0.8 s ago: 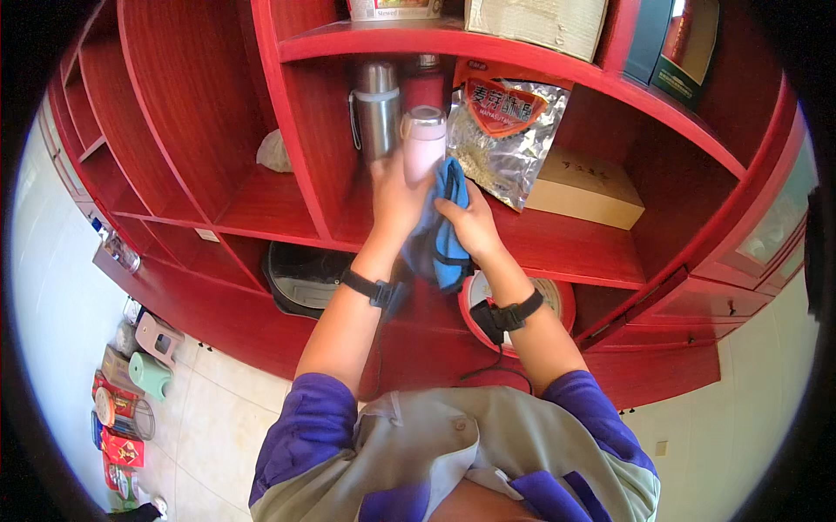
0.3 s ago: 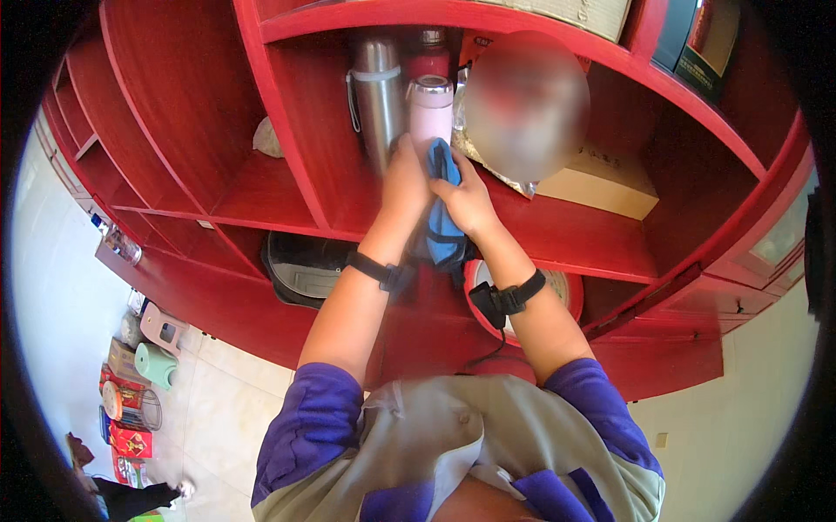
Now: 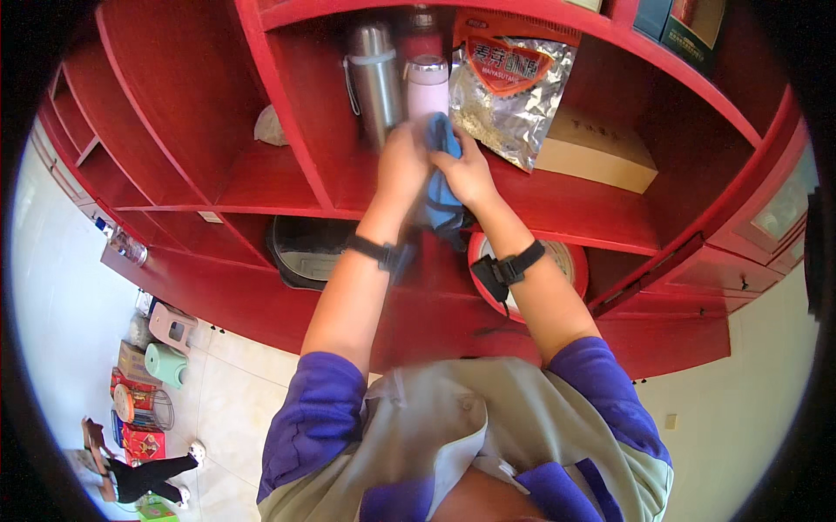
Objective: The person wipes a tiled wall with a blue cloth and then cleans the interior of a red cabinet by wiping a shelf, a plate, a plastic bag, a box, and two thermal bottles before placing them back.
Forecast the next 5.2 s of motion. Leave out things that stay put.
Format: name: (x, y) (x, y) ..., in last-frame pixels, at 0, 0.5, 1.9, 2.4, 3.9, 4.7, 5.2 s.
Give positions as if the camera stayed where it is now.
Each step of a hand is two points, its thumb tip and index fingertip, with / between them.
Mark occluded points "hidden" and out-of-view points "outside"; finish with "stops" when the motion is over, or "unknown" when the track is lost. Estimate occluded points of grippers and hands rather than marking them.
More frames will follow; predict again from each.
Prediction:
stainless steel thermos with strap: (376, 86) (381, 88) (445, 199) (480, 252) (468, 207) (460, 203) (433, 234)
blue cloth with black trim: (443, 180) (407, 161) (530, 189) (527, 218) (510, 236) (528, 259) (503, 268)
left hand: (419, 140)/(408, 124) (384, 110)/(362, 100) (456, 241)/(408, 179) (481, 298)/(457, 224) (472, 271)/(441, 201) (467, 240)/(460, 181) (481, 271)/(444, 181)
right hand: (434, 155)/(448, 125) (395, 140)/(407, 92) (521, 233)/(535, 157) (557, 179)/(511, 159) (483, 231)/(508, 186) (530, 248)/(536, 214) (508, 240)/(495, 222)

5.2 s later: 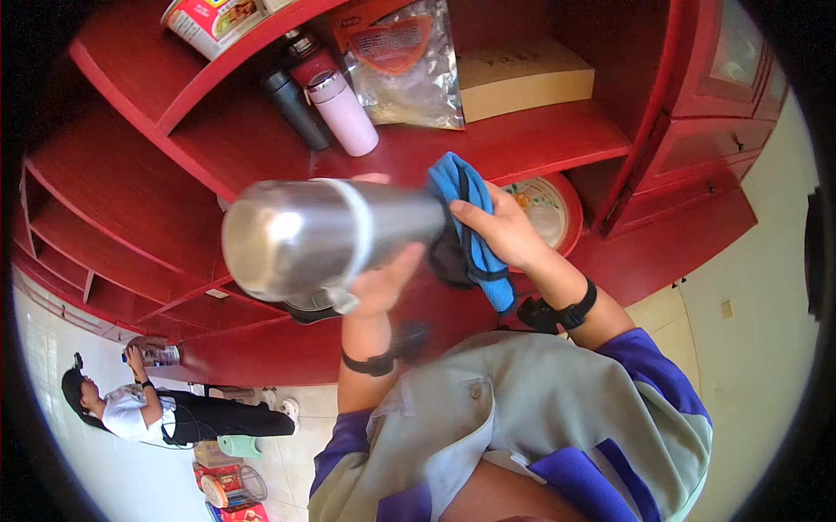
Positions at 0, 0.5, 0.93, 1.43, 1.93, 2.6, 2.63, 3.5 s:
stainless steel thermos with strap: (346, 232) (309, 146) (313, 136) (303, 130) (296, 125) stops
blue cloth with black trim: (468, 228) (406, 188) (400, 199) (378, 207) (363, 211) (374, 209) (377, 211) (351, 199)
left hand: (426, 243)/(360, 178) (354, 164)/(323, 134) (347, 149)/(327, 124) (335, 160)/(311, 145) (323, 161)/(310, 163) (355, 197)/(346, 192) (359, 200)/(350, 194) (328, 211)/(316, 188)
right hand: (457, 201)/(443, 188) (387, 181)/(382, 134) (390, 188)/(380, 163) (356, 201)/(347, 167) (340, 194)/(333, 161) (356, 191)/(359, 180) (360, 193)/(362, 182) (363, 247)/(351, 205)

